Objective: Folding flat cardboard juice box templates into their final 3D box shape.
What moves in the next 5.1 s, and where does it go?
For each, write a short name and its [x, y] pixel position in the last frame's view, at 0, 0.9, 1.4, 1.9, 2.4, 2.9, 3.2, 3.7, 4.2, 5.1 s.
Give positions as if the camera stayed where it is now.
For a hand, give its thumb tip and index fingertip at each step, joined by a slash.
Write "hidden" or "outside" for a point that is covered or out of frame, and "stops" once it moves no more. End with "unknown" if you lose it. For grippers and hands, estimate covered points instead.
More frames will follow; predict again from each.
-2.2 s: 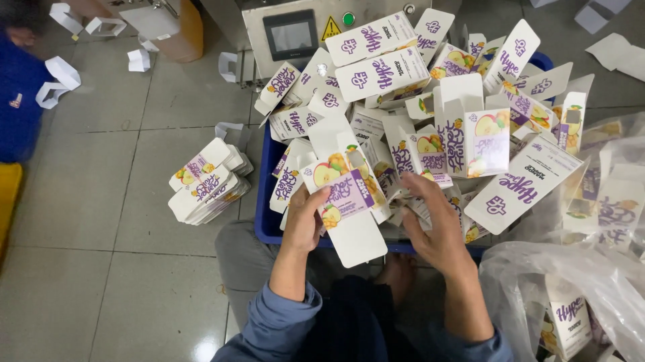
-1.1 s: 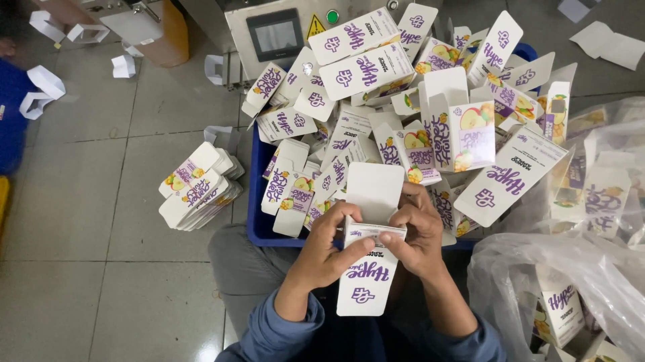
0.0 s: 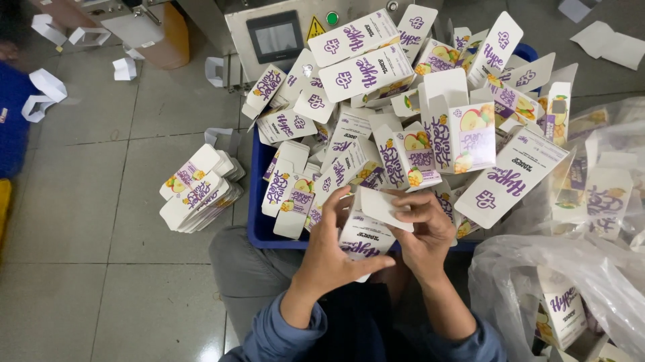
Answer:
white and purple juice carton: [369, 231] [367, 225] [368, 225] [365, 222] [363, 223] [365, 225] [368, 231] [375, 247] [372, 242] [295, 171]
left hand: [391, 264]/[345, 185] [377, 251]/[335, 175] [381, 253]/[338, 180] [369, 247]/[343, 184] [374, 247]/[335, 180] [376, 251]/[338, 181] [375, 260]/[345, 188] [385, 273]/[360, 194] [387, 268]/[358, 200] [297, 158]/[274, 137]
right hand: [386, 219]/[396, 215] [387, 207]/[374, 192] [384, 206]/[377, 191] [384, 206]/[386, 196] [366, 220]/[371, 198] [367, 226]/[373, 206] [368, 235]/[370, 215] [378, 238]/[372, 214] [387, 243]/[384, 202] [453, 199]/[463, 184]

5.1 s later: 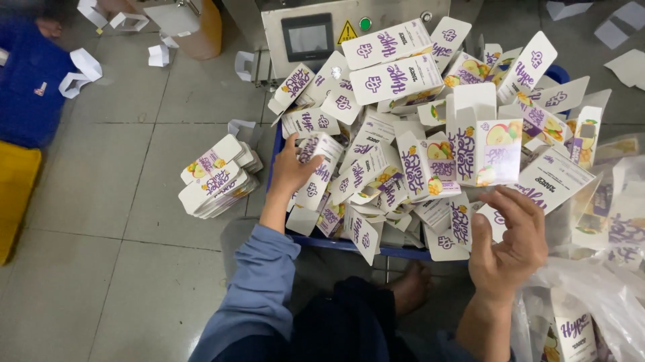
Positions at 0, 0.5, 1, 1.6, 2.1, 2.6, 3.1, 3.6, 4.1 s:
white and purple juice carton: [316, 169] [272, 108] [318, 92] stops
white and purple juice carton: [302, 209] [302, 209] [302, 209] [308, 177] [309, 179] [292, 188] [344, 235] [369, 191] [396, 183]
left hand: [319, 157]/[298, 134] [277, 113]/[259, 95] [312, 75]/[299, 65] [313, 188]/[292, 173] [313, 195]/[294, 177] [309, 199]/[298, 191] [313, 252]/[357, 187] [384, 213]/[365, 191] [370, 201]/[369, 170]
right hand: [478, 210]/[489, 197] [453, 205]/[457, 198] [446, 202]/[446, 197] [426, 202]/[420, 195] [417, 202]/[411, 195] [403, 211]/[401, 201] [372, 235]/[370, 234] [422, 210]/[426, 189] [416, 221]/[439, 168]

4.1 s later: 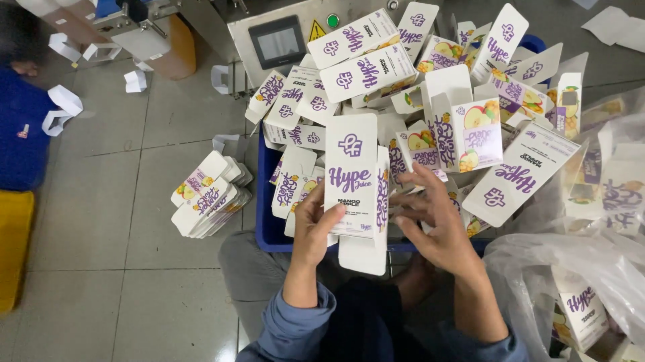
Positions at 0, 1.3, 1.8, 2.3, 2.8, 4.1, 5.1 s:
white and purple juice carton: [357, 191] [386, 218] [389, 243] [385, 260] [385, 260] [374, 223] [372, 232]
left hand: [349, 205]/[346, 173] [361, 228]/[352, 192] [368, 247]/[372, 233] [356, 250]/[359, 249] [360, 247]/[356, 251] [377, 251]/[333, 185] [378, 258]/[337, 181]
right hand: [400, 218]/[414, 162] [405, 221]/[413, 180] [412, 253]/[405, 218] [425, 253]/[404, 243] [421, 248]/[422, 219] [381, 233]/[381, 197] [391, 218]/[372, 196]

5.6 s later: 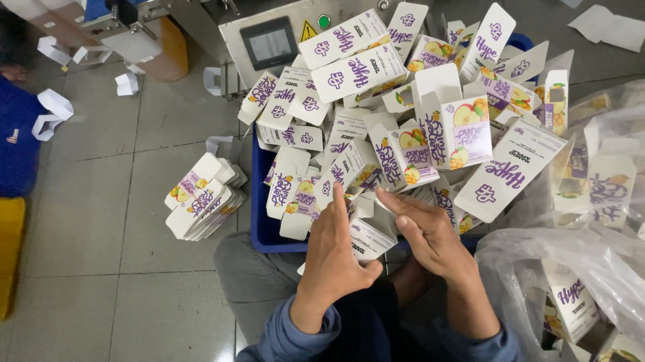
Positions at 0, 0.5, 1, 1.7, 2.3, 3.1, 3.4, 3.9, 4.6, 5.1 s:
white and purple juice carton: [367, 231] [357, 223] [354, 218] [358, 221] [360, 222] [354, 220] [355, 221] [383, 214] [378, 104] [378, 104]
left hand: [373, 258]/[339, 185] [371, 248]/[326, 177] [374, 235]/[304, 177] [370, 250]/[316, 174] [367, 250]/[327, 176] [376, 250]/[320, 180] [377, 249]/[308, 175] [368, 248]/[353, 186] [297, 198]/[264, 179] [302, 210]/[274, 190]
right hand: [399, 218]/[381, 193] [373, 218]/[367, 200] [381, 227]/[377, 192] [375, 218]/[377, 206] [386, 223]/[379, 218] [357, 233]/[347, 209] [370, 234]/[363, 224] [428, 221]/[476, 154] [477, 191]/[502, 163] [444, 190]/[452, 171]

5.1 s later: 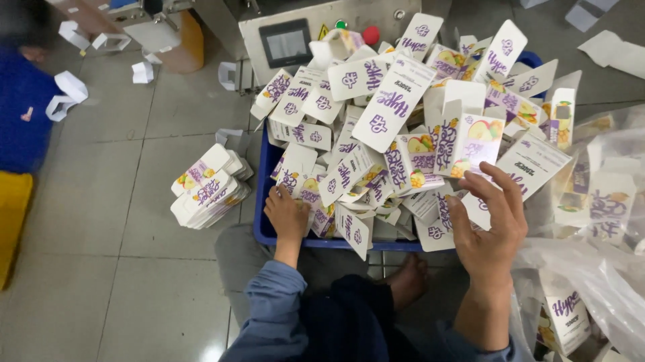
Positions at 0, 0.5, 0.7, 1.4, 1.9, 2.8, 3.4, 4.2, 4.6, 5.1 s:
white and purple juice carton: [300, 181] [283, 180] [271, 193] [351, 216] [367, 197] [351, 214] [366, 222] [383, 251] [381, 256] [385, 231]
left hand: [307, 208]/[281, 186] [280, 197]/[276, 197] [303, 205]/[294, 204] [378, 244]/[362, 209] [353, 209]/[364, 190] [364, 236]/[363, 202] [369, 235]/[349, 191] [375, 251]/[365, 246] [365, 242]/[361, 248] [406, 268]/[356, 197]
right hand: [454, 194]/[464, 175] [437, 199]/[447, 182] [412, 210]/[411, 188] [426, 207]/[419, 191] [416, 212]/[428, 170] [376, 245]/[401, 201] [373, 244]/[397, 184] [401, 248]/[402, 247] [402, 243]/[400, 251] [402, 228]/[433, 206]

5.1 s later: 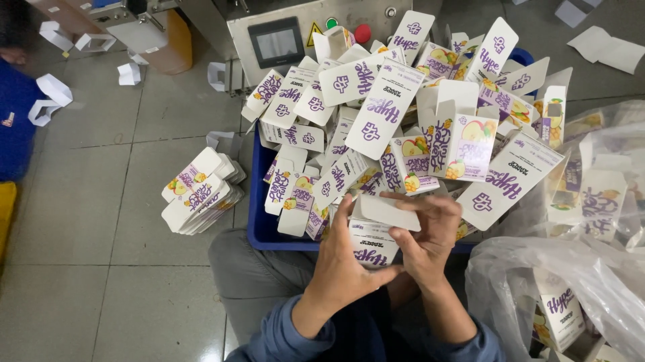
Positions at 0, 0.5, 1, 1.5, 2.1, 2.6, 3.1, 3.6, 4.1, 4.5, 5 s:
white and purple juice carton: [378, 231] [379, 229] [374, 231] [371, 234] [372, 235] [362, 232] [275, 210] [275, 205] stops
white and purple juice carton: [293, 189] [293, 189] [293, 189] [293, 189] [293, 189] [293, 189] [293, 189] [280, 171] [219, 195] [319, 232] [335, 235]
left hand: [400, 267]/[348, 197] [384, 255]/[347, 195] [382, 259]/[340, 190] [376, 262]/[332, 190] [376, 266]/[343, 189] [381, 251]/[326, 183] [296, 192]/[267, 173] [277, 198]/[269, 185] [251, 215]/[241, 204] [353, 262]/[359, 197] [367, 257]/[360, 217]
right hand: [395, 228]/[426, 204] [396, 216]/[385, 200] [384, 218]/[374, 203] [369, 239]/[368, 209] [367, 234]/[361, 214] [381, 242]/[375, 216] [440, 201]/[451, 181] [404, 202]/[407, 190] [380, 214]/[380, 190] [366, 223]/[350, 218] [364, 236]/[363, 204]

